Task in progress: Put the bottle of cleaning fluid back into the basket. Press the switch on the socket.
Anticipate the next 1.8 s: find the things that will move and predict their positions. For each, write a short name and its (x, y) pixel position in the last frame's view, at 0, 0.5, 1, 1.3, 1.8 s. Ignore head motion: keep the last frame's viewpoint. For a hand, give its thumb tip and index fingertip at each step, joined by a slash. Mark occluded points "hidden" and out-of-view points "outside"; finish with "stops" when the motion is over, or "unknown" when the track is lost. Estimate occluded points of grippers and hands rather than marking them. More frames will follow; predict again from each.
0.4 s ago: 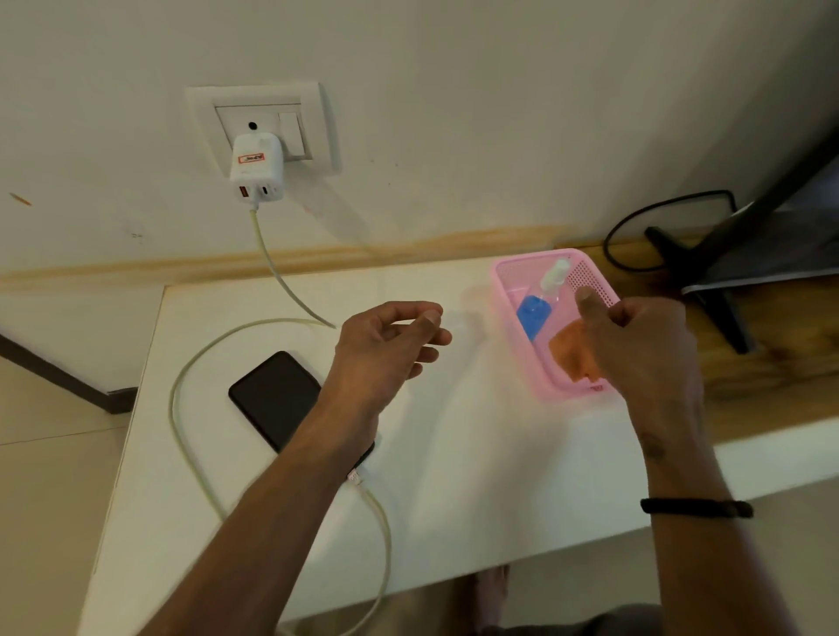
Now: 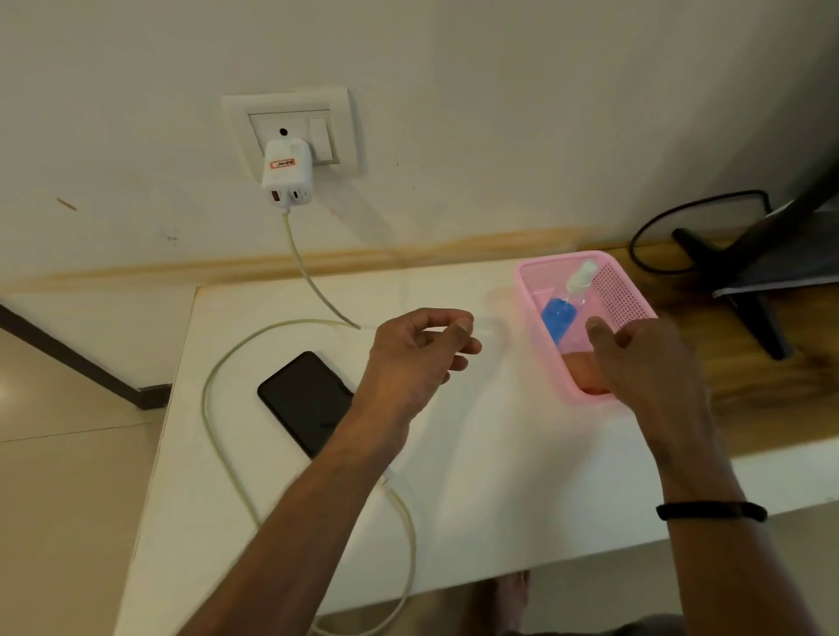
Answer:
left hand: (467, 318)/(474, 319) (385, 265)/(397, 260) (280, 246)/(287, 241) (255, 238)/(262, 235) (251, 237)/(259, 232)
right hand: (590, 320)/(607, 346) (507, 271)/(515, 325) (347, 228)/(342, 179) (343, 241)/(313, 145) (367, 254)/(326, 154)

